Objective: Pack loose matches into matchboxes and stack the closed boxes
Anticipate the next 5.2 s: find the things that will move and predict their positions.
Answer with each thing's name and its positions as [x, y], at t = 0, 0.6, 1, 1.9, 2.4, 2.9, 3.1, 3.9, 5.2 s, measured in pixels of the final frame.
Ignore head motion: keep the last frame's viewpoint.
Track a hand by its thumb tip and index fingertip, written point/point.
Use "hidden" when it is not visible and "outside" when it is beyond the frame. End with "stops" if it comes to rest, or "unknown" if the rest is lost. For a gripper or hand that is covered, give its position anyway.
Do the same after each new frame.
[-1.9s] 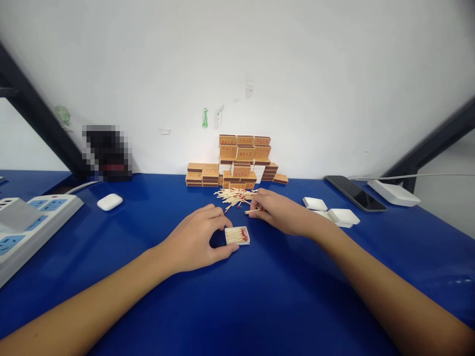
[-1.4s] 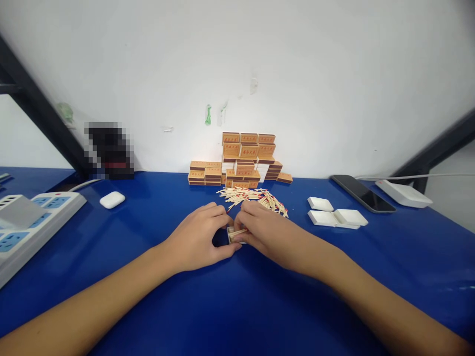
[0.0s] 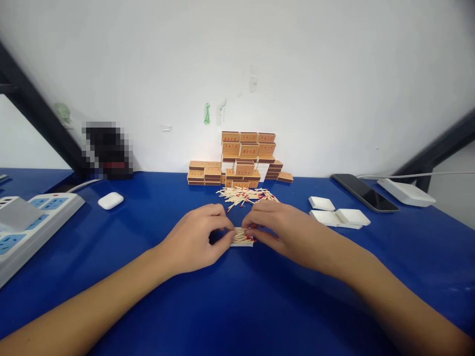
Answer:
white matchbox tray with matches: [241, 237] [242, 236] [241, 237] [238, 241] [239, 246] [235, 245] [235, 245] [235, 245] [237, 240]
small bunch of red-tipped matches: [241, 232] [242, 233] [242, 232] [243, 233] [237, 241] [231, 220] [235, 223] hidden hidden
left hand: [233, 231]/[235, 235] [234, 235]/[237, 239] [233, 233]/[236, 236] [235, 235]/[234, 239] [225, 242]/[222, 245] [224, 218]/[220, 224] [228, 219]/[226, 225] [233, 251]/[243, 230] [235, 252]/[243, 221]
right hand: [250, 230]/[248, 235] [256, 233]/[256, 236] [256, 227]/[259, 232] [255, 229]/[258, 234] [248, 238]/[250, 242] [255, 233]/[255, 237] [253, 234]/[252, 237] [252, 237]/[250, 239] [256, 245]/[253, 247]

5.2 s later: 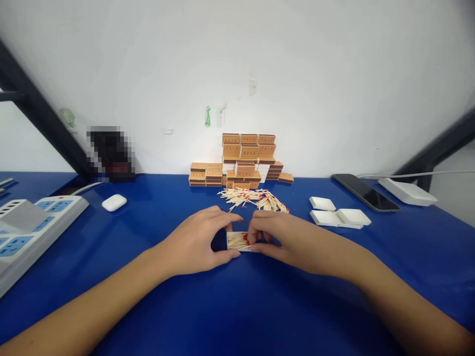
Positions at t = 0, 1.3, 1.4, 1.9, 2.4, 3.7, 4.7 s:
few red-tipped matches: hidden hidden hidden [284, 217] [275, 218] [287, 216] [294, 214]
left hand: [237, 252]/[245, 222] [241, 256]/[244, 226] [240, 256]/[244, 225] [242, 254]/[237, 232] [239, 254]/[234, 238] [241, 249]/[234, 235] [243, 250]/[240, 234]
right hand: [258, 245]/[255, 247] [244, 242]/[248, 244] [244, 240]/[248, 243] [283, 206]/[283, 208] [279, 217]/[281, 220] [288, 216]/[288, 219] [299, 205]/[295, 205]

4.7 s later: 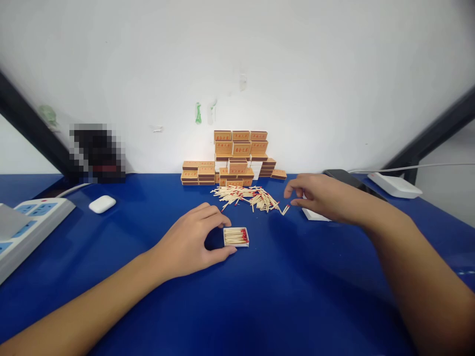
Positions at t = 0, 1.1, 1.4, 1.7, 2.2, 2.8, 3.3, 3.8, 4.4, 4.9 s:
few red-tipped matches: [286, 210] [236, 235] hidden hidden hidden hidden hidden hidden hidden hidden
red-tipped wooden match: hidden hidden hidden [275, 205] [263, 208] [235, 231] hidden hidden hidden hidden
left hand: [235, 248]/[232, 232] [225, 241]/[230, 218] [234, 250]/[238, 229] [234, 250]/[237, 244] [234, 252]/[237, 227] [235, 249]/[232, 236] [234, 247]/[235, 232] stops
right hand: [291, 201]/[287, 201] [242, 235]/[242, 240] [266, 203]/[265, 208] [282, 204]/[277, 202] [265, 207]/[268, 212] [242, 230]/[240, 236] [283, 195]/[282, 199] [279, 199]/[282, 206] [277, 205]/[273, 203] [275, 206]/[277, 205]

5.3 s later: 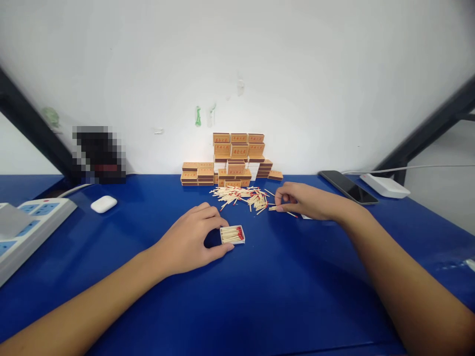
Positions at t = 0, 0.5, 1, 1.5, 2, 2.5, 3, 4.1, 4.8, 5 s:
red-tipped wooden match: [275, 209] [266, 204] [232, 229] [234, 229] [230, 230] [233, 233] [230, 234] hidden hidden hidden
left hand: [232, 245]/[232, 231] [232, 246]/[232, 231] [233, 244]/[230, 234] [225, 232]/[222, 232] [226, 233]/[225, 237] [228, 237]/[230, 241] [230, 243]/[236, 228] [232, 245]/[230, 234] [231, 248]/[231, 236] [232, 247]/[233, 231]
right hand: [276, 208]/[279, 210] [266, 204]/[271, 208] [234, 232]/[238, 234] [249, 226]/[251, 229] [243, 228]/[245, 232] [244, 230]/[242, 235] [243, 234]/[242, 238] [307, 192]/[312, 193] [297, 186]/[298, 183] [277, 181]/[277, 172]

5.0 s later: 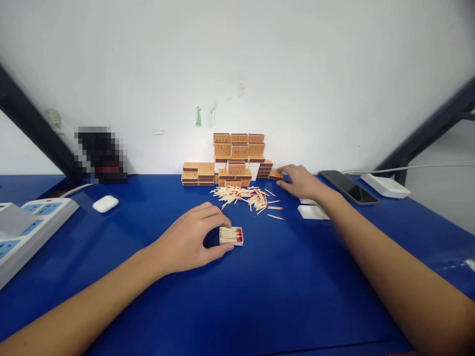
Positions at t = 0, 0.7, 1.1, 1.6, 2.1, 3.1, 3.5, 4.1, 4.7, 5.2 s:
orange matchbox sleeve: [276, 175] [278, 181] [281, 192] stops
red-tipped wooden match: [275, 208] [275, 208] [275, 208] [275, 206] [275, 206] [278, 206] [277, 206] [267, 204] [234, 229] hidden
left hand: [233, 246]/[234, 230] [234, 249]/[236, 242] [233, 246]/[237, 234] [233, 244]/[237, 230] [231, 247]/[232, 224] [236, 252]/[233, 224] [237, 253]/[234, 222] [237, 253]/[232, 221] [233, 249]/[228, 231] [234, 249]/[233, 235]
right hand: [278, 181]/[278, 172] [282, 185]/[284, 177] [281, 200]/[285, 195] [276, 206]/[276, 204] [276, 207]/[282, 209] [291, 207]/[293, 213] [279, 204]/[283, 208] [266, 202]/[273, 209] [241, 223]/[242, 231] [253, 211]/[252, 218]

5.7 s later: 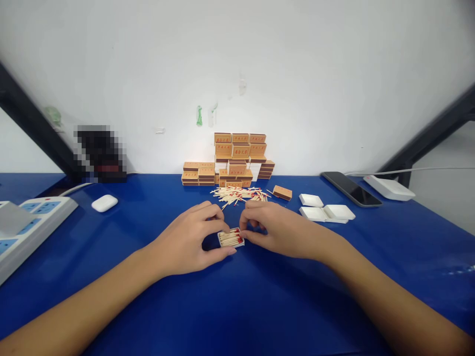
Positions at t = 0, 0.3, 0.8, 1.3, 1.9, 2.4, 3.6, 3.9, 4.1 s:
white matchbox tray with matches: [231, 237] [231, 238] [230, 238] [230, 240] [230, 240] [231, 240] [230, 237] [245, 214] [243, 215]
orange matchbox sleeve: [283, 192] [283, 192] [283, 192] [283, 192] [283, 192] [282, 191] [220, 210] [217, 209] [220, 213]
red-tipped wooden match: hidden hidden hidden [273, 220] [232, 235] hidden hidden hidden hidden
left hand: [233, 251]/[232, 238] [233, 248]/[231, 237] [234, 248]/[232, 239] [233, 250]/[232, 241] [234, 254]/[227, 240] [234, 253]/[228, 241] [220, 222]/[220, 205] stops
right hand: [244, 233]/[246, 236] [244, 231]/[247, 235] [248, 220]/[250, 224] [273, 220]/[280, 223] [240, 232]/[241, 240] [271, 194]/[272, 198] [239, 253]/[239, 233] [252, 224]/[252, 216] [250, 222]/[247, 212]

